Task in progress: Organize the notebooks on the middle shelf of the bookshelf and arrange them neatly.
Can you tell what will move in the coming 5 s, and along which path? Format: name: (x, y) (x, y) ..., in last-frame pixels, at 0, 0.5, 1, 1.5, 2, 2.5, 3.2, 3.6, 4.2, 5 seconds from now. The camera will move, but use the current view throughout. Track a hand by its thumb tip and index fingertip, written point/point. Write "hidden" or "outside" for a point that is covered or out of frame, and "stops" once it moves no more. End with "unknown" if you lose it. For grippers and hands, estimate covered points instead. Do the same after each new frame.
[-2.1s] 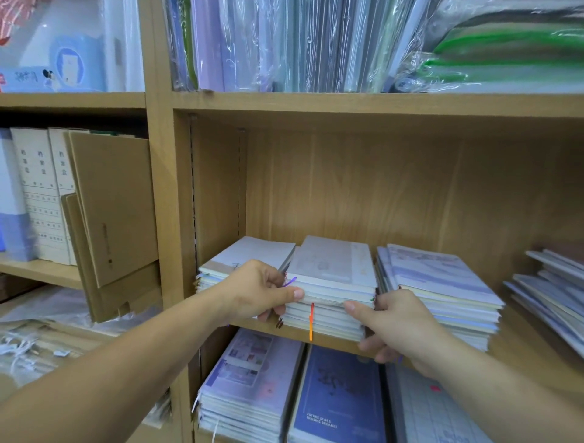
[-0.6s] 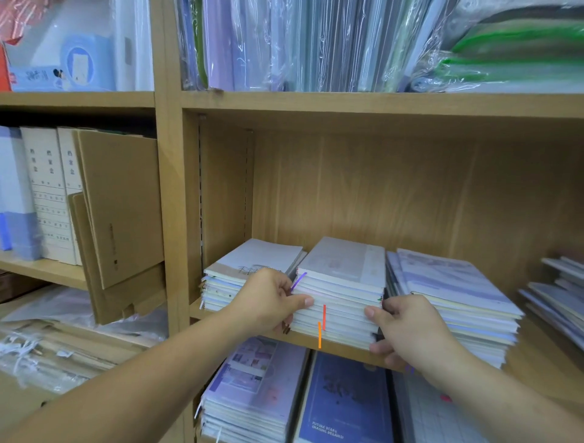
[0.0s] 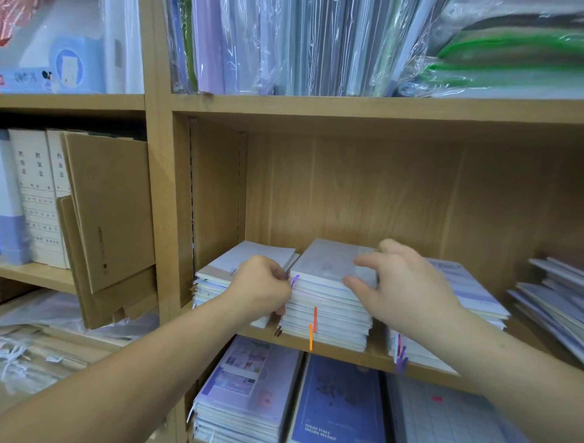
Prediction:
pale pink notebook with green sticker: hidden hidden (277, 280) (241, 236) (343, 256) (333, 261) (330, 266) (335, 264) (340, 266) (334, 265)
bunch of notebooks with grey cover and purple ribbon: (334, 265) (333, 265) (321, 267) (323, 267) (332, 294) stops
left hand: (284, 281)/(289, 287) (292, 289)/(293, 284) (297, 300)/(291, 302) (215, 219)/(214, 225) (347, 280)/(345, 276) (302, 283)/(290, 282) (301, 309)/(294, 262) (308, 283)/(293, 266) (311, 299)/(298, 288) (302, 312)/(288, 313)
right hand: (345, 277)/(353, 261) (332, 289)/(343, 274) (313, 293)/(327, 273) (311, 293)/(333, 293) (348, 264)/(357, 250) (346, 290)/(363, 286) (343, 298)/(359, 291) (353, 291)/(366, 289) (358, 299)/(369, 312) (343, 322)/(361, 330)

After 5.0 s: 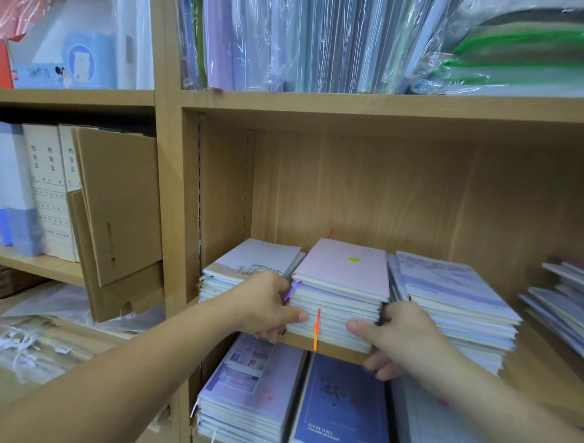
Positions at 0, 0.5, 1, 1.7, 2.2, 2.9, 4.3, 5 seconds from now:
bunch of notebooks with red cover: (570, 272) (570, 272) (570, 272) (570, 272) (570, 272) outside outside outside
left hand: (306, 312)/(293, 312) (308, 279)/(306, 272) (303, 289)/(299, 286) (417, 280)/(413, 289) outside outside outside outside
right hand: (348, 323)/(366, 332) (361, 288)/(377, 311) (355, 301)/(374, 320) (456, 320)/(486, 355) outside outside outside outside

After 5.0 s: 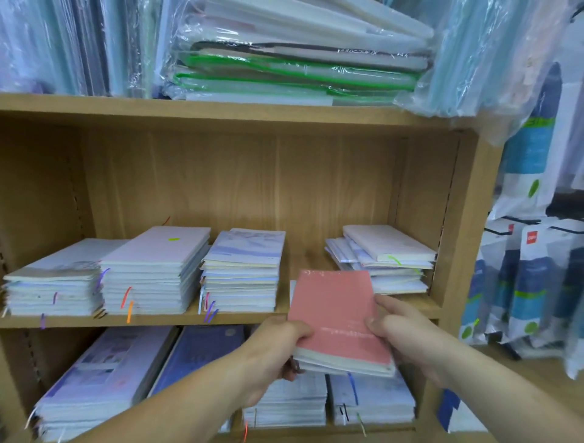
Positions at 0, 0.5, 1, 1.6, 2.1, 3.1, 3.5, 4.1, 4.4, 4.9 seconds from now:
bunch of notebooks with red cover: (336, 317) (317, 290) (317, 283) (319, 277) (316, 275) (315, 277) (317, 276) (317, 276) (322, 279) (322, 279)
left hand: (308, 330)/(311, 336) (295, 294)/(295, 307) (311, 315)/(296, 315) (306, 307)/(289, 314) (294, 295)/(282, 311) (294, 297)/(287, 309) (291, 294)/(283, 311) (293, 305)/(280, 315) (291, 310)/(283, 317) (204, 292)/(192, 307)
right hand: (367, 323)/(362, 303) (340, 284)/(350, 301) (334, 311)/(345, 309) (340, 315)/(369, 320) (350, 291)/(360, 314) (342, 300)/(359, 310) (346, 299)/(362, 313) (342, 313)/(365, 319) (341, 313)/(368, 321) (249, 287)/(274, 299)

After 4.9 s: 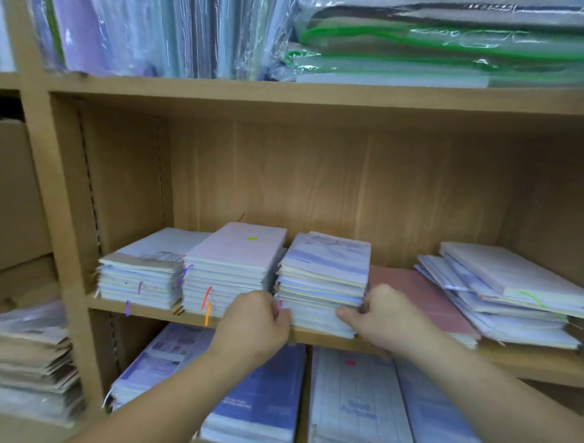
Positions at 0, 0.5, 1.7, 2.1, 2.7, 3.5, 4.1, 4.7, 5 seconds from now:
white notebook with black print: hidden (446, 273) (444, 272) (454, 263) (451, 292) (486, 316) (492, 326) outside outside
lavender notebook with pink sticker: hidden hidden (479, 318) (479, 318) (479, 318) (479, 318) (473, 324) (466, 330) (425, 303)
bunch of white notebooks with green ribbons: (506, 277) (506, 277) (541, 281) (575, 279) (569, 287) outside outside stops
left hand: (286, 305)/(272, 320) (427, 318)/(413, 323) (441, 285)/(436, 284) (448, 284)/(449, 275) (400, 271)/(373, 253) (441, 335)/(437, 330) (446, 350)/(435, 341) (491, 304)/(447, 287) (449, 339)/(452, 320)
right hand: (337, 307)/(368, 327) (463, 299)/(497, 326) (523, 317)/(515, 273) (484, 303)/(471, 266) (531, 321)/(491, 296) outside/(517, 309) (518, 376)/(486, 346) outside (541, 333)/(503, 298)

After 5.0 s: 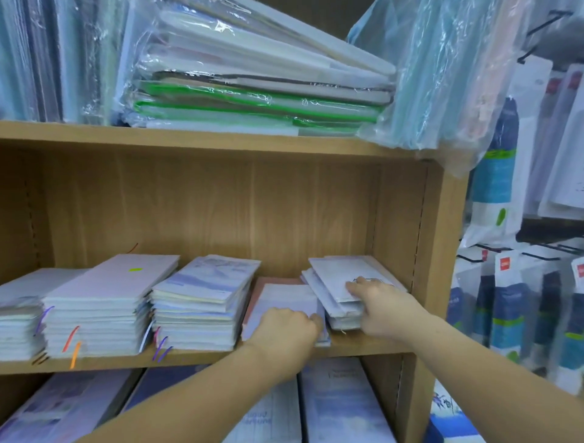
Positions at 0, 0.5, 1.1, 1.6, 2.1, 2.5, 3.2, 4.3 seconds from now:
white notebook with black print: (349, 277) (357, 278) (357, 278) (357, 278) (370, 278) (340, 269) (292, 313) (285, 310)
lavender notebook with pink sticker: (287, 306) (311, 250) (348, 237) (361, 268) (364, 266) (334, 247) (301, 288) (291, 285)
bunch of white notebooks with green ribbons: (347, 297) (347, 297) (347, 297) (347, 297) (376, 275) (351, 267) (249, 324) (255, 317)
left hand: (302, 333)/(306, 317) (276, 256)/(295, 234) (325, 253)/(324, 247) (345, 272)/(336, 286) (358, 270)/(350, 275) (317, 254)/(312, 257) (280, 305)/(253, 320) (274, 328)/(269, 334)
right hand: (367, 315)/(348, 292) (337, 309)/(337, 277) (375, 301)/(348, 266) (384, 292)/(378, 275) (384, 286)/(381, 279) (349, 290)/(362, 246) (303, 320)/(326, 316) (298, 323)/(306, 331)

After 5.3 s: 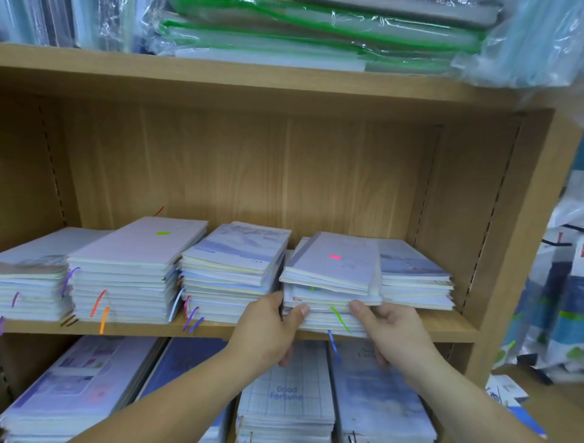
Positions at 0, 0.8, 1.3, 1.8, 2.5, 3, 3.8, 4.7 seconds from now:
lavender notebook with pink sticker: (335, 259) (345, 254) (351, 250) (346, 244) (341, 260) (336, 262) (342, 265) (342, 265)
bunch of white notebooks with green ribbons: (331, 298) (337, 294) (341, 290) (339, 286) (339, 300) (336, 300) (336, 297) (340, 304)
left hand: (306, 306)/(303, 311) (312, 277)/(300, 268) (317, 267)/(315, 262) (311, 272)/(313, 262) (325, 289)/(309, 269) (327, 288)/(301, 284) (295, 317)/(293, 301) (296, 318)/(290, 323)
right hand: (351, 304)/(367, 336) (357, 284)/(376, 258) (364, 274)/(379, 253) (355, 275)/(371, 251) (356, 303)/(367, 275) (356, 287)/(362, 266) (351, 325)/(368, 318) (356, 329)/(376, 328)

